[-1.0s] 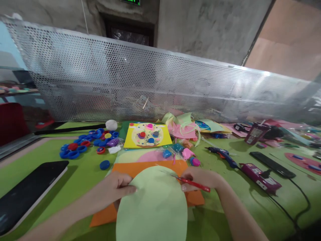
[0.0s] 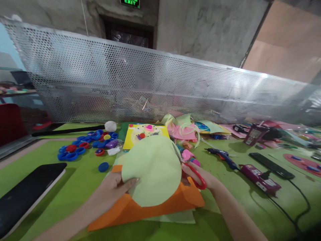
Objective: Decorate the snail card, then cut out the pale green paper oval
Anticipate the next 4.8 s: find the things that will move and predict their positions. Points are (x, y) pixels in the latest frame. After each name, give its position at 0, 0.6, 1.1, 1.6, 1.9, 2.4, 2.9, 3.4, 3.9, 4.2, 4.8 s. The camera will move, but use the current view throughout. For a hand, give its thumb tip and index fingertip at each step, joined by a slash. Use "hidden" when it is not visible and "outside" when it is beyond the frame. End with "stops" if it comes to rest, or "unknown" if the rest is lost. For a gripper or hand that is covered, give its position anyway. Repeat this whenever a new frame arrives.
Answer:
pale green paper oval: (152, 171) (152, 175) (154, 183) (154, 185) (153, 187) (152, 188) (150, 188) (150, 187) (151, 188) (151, 190) (150, 185)
red-handled scissors: (189, 167) (188, 169) (190, 173) (187, 172) (187, 174) (185, 173) stops
left hand: (140, 177)/(129, 194) (139, 180)/(120, 193) (140, 187)/(121, 197) (141, 192)/(131, 208) (140, 191)/(133, 208) unknown
right hand: (181, 164)/(188, 180) (179, 168)/(188, 180) (178, 176)/(191, 184) (177, 174)/(189, 183) (176, 176)/(191, 188) (175, 176)/(189, 189) (174, 176)/(187, 187) (174, 177)/(187, 188) (173, 177)/(188, 190) (173, 176)/(186, 188) (175, 173)/(183, 187)

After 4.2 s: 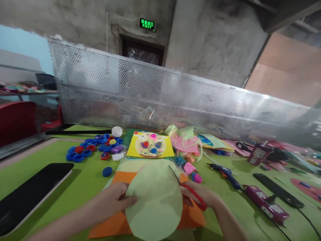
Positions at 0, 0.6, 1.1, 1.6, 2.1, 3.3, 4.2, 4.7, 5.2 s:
pale green paper oval: (154, 199) (153, 195) (154, 195) (156, 200) (155, 200) (157, 206) (159, 187) (155, 186) (155, 190)
left hand: (141, 199)/(127, 208) (144, 194)/(138, 207) (141, 189)/(136, 206) (143, 194)/(136, 210) (141, 191)/(134, 207) (140, 196)/(128, 212) (147, 203)/(144, 206) (140, 178)/(135, 191) (140, 180)/(135, 194)
right hand: (176, 188)/(188, 203) (178, 185)/(185, 202) (177, 185)/(184, 196) (177, 188)/(184, 197) (180, 189)/(188, 202) (179, 194)/(192, 199) (184, 187)/(192, 194) (182, 184)/(190, 199) (181, 184)/(189, 199)

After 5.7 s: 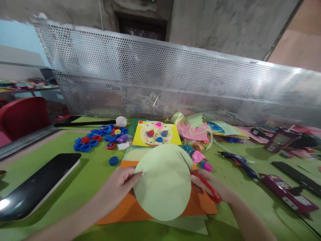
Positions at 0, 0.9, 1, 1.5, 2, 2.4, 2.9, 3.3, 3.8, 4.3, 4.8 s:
pale green paper oval: (162, 182) (164, 187) (163, 186) (164, 191) (167, 165) (165, 166) (164, 166) (164, 169) (166, 175) (167, 177) (167, 179)
left hand: (145, 171)/(139, 187) (145, 175)/(141, 190) (145, 174)/(139, 190) (145, 176)/(137, 190) (156, 189)/(158, 180) (149, 173)/(148, 186) (149, 173)/(145, 188) (147, 175)/(141, 191) (147, 176)/(140, 193) (147, 178)/(140, 195) (146, 179)/(140, 196)
right hand: (188, 174)/(198, 187) (187, 176)/(198, 188) (188, 176)/(199, 188) (188, 183)/(202, 187) (197, 173)/(193, 183) (193, 168)/(196, 183) (190, 166)/(193, 179) (190, 169)/(196, 186) (192, 173)/(196, 185) (189, 173)/(199, 185) (193, 173)/(201, 187)

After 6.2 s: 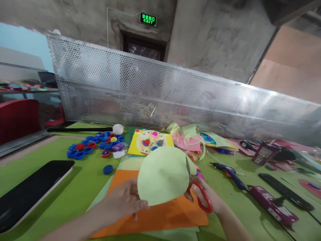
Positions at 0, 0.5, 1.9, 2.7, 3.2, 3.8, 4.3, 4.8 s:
pale green paper oval: (164, 175) (159, 173) (160, 180) (155, 181) (155, 184) (154, 186) (155, 188) (157, 195)
red-handled scissors: (197, 186) (193, 186) (192, 185) (193, 190) (191, 189) (188, 187) (189, 188) (189, 190)
left hand: (151, 200)/(150, 189) (142, 179)/(135, 196) (142, 184)/(134, 201) (149, 192)/(145, 197) (148, 191)/(138, 210) (147, 193)/(138, 211) (148, 196)/(138, 211) (149, 200)/(139, 213)
right hand: (192, 185)/(189, 193) (187, 181)/(191, 197) (186, 183)/(191, 195) (191, 194)/(188, 198) (186, 187)/(182, 197) (185, 185)/(183, 192) (185, 187)/(180, 192) (185, 191)/(182, 196)

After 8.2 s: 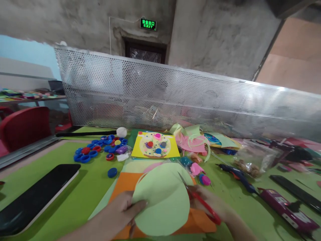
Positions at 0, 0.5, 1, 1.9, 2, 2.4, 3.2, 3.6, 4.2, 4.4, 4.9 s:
pale green paper oval: (161, 199) (161, 202) (152, 195) (150, 203) (150, 203) (151, 205) (153, 210) (153, 214) (153, 221) (154, 219) (155, 203)
red-handled scissors: hidden (194, 195) (187, 193) (184, 197) (184, 198) (185, 198) (185, 200) (187, 202) (188, 206) (187, 204) (188, 198)
left hand: (151, 199)/(137, 222) (151, 201)/(138, 222) (143, 178)/(143, 193) (142, 182)/(137, 196) (142, 182)/(136, 196) (143, 184)/(137, 201) (144, 189)/(141, 201) (147, 191)/(138, 207) (148, 198)/(139, 214) (150, 202)/(143, 213) (148, 187)/(142, 196)

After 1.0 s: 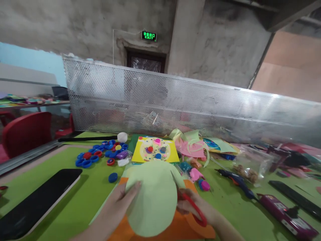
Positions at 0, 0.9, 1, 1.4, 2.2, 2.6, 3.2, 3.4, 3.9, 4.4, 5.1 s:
pale green paper oval: (152, 199) (151, 207) (151, 207) (152, 209) (154, 215) (153, 218) (154, 225) (155, 222) (156, 207) (157, 211) (157, 217)
red-handled scissors: (187, 197) (184, 202) (184, 203) (184, 203) (185, 205) (187, 207) (188, 211) (187, 208) (188, 203) (188, 200) (187, 202)
left hand: (144, 182)/(144, 197) (143, 186)/(138, 200) (143, 186)/(137, 200) (145, 188)/(138, 205) (146, 193)/(142, 206) (148, 195)/(140, 211) (149, 202)/(141, 218) (151, 205)/(145, 217) (149, 191)/(143, 200) (148, 194)/(142, 204) (150, 200)/(144, 210)
right hand: (178, 208)/(181, 207) (173, 207)/(176, 209) (175, 206)/(179, 211) (176, 212)/(182, 212) (179, 214)/(179, 215) (181, 216)/(180, 218) (181, 219)/(183, 219) (179, 217)/(182, 217) (176, 208)/(176, 209) (180, 208)/(176, 199) (183, 213)/(184, 212)

